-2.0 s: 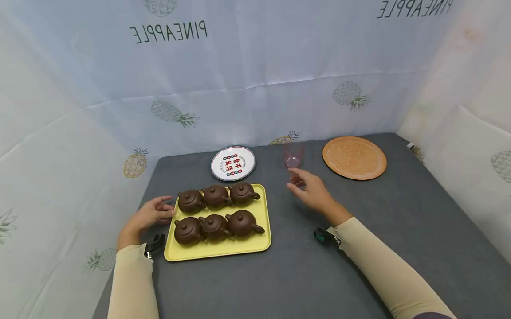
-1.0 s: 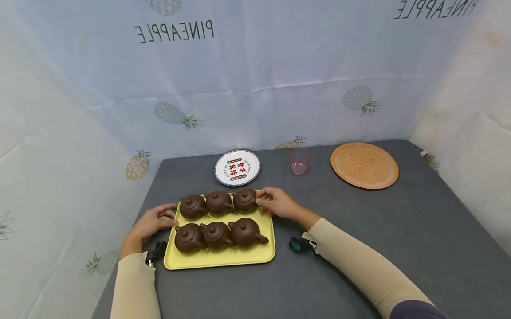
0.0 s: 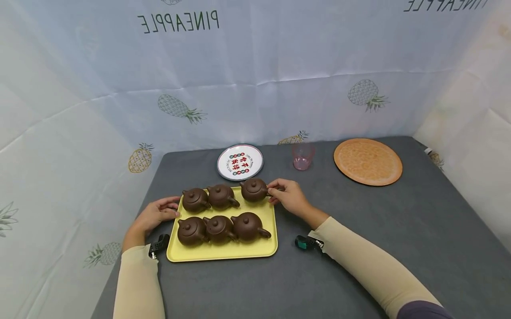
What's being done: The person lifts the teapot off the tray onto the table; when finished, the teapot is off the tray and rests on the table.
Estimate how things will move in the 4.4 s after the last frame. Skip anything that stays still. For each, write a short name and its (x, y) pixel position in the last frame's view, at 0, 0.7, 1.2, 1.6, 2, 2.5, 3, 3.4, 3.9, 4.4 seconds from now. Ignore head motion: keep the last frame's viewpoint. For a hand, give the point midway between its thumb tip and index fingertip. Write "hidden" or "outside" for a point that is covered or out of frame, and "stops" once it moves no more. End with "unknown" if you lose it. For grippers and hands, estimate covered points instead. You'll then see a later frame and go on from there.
brown clay teapot: (254, 190) (285, 187) (294, 192) stops
right hand: (267, 190) (301, 189) (310, 192) (310, 196) (310, 199) (308, 190) (280, 211) (270, 226) (262, 236) (264, 234)

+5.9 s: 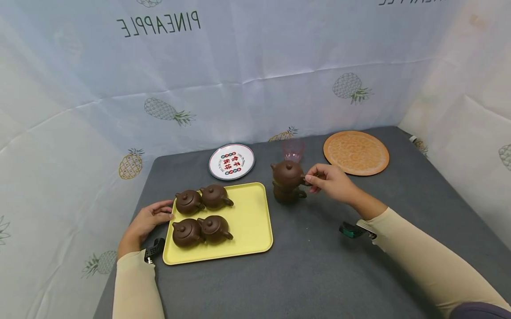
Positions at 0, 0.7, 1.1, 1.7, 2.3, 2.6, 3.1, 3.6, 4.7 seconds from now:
brown clay teapot: (288, 174) (311, 175) (312, 181) (312, 184) stops
right hand: (307, 180) (330, 182) (330, 188) (330, 190) (329, 182) (310, 190) (265, 213) (235, 233) (227, 240)

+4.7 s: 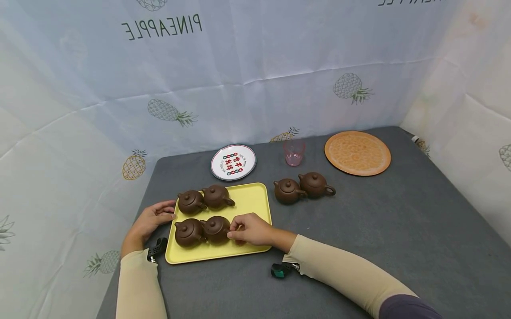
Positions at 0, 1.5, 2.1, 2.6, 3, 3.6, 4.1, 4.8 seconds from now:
brown clay teapot: (217, 229) (297, 183) (330, 168) (340, 172) (340, 179) stops
right hand: (228, 239) (317, 192) (350, 176) (360, 181) (359, 187) (359, 189) (362, 180) (280, 190)

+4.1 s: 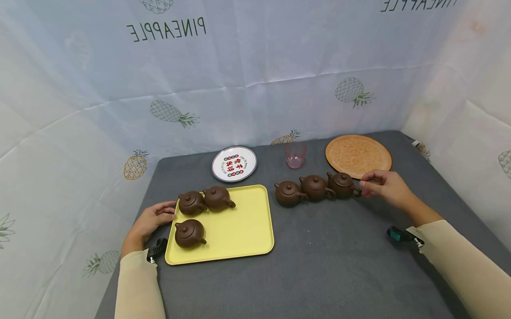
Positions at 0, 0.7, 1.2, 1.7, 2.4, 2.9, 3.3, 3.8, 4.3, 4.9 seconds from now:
brown clay teapot: (217, 198) (217, 198) (217, 198) (216, 198) (218, 198) (232, 197) (255, 204) (283, 211) (289, 218) (287, 220)
right hand: (362, 183) (281, 193) (240, 200) (225, 204) (231, 206) (248, 205) (274, 214) (303, 222) (308, 229) (306, 228)

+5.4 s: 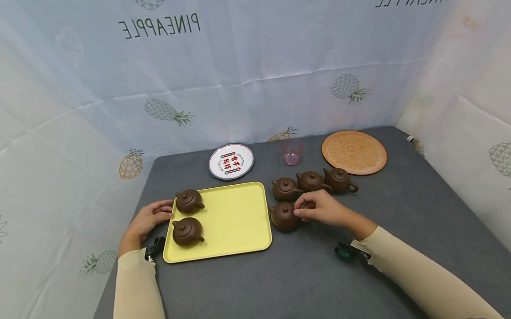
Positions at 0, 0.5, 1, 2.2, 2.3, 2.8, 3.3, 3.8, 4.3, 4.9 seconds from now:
brown clay teapot: (187, 231) (187, 231) (187, 231) (185, 231) (185, 231) (186, 232) (199, 227) (230, 208) (266, 199) (301, 199)
right hand: (296, 214) (251, 228) (214, 236) (191, 241) (191, 241) (195, 236) (211, 228) (246, 210) (285, 203) (322, 204)

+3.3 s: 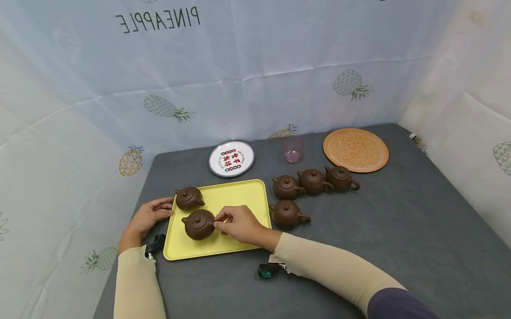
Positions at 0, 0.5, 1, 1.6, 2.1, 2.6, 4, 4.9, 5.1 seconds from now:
brown clay teapot: (200, 224) (230, 206) (267, 197) (302, 197) (314, 203) (318, 208) stops
right hand: (212, 226) (247, 209) (287, 201) (323, 203) (335, 208) (337, 211) (235, 208) (195, 202) (194, 203)

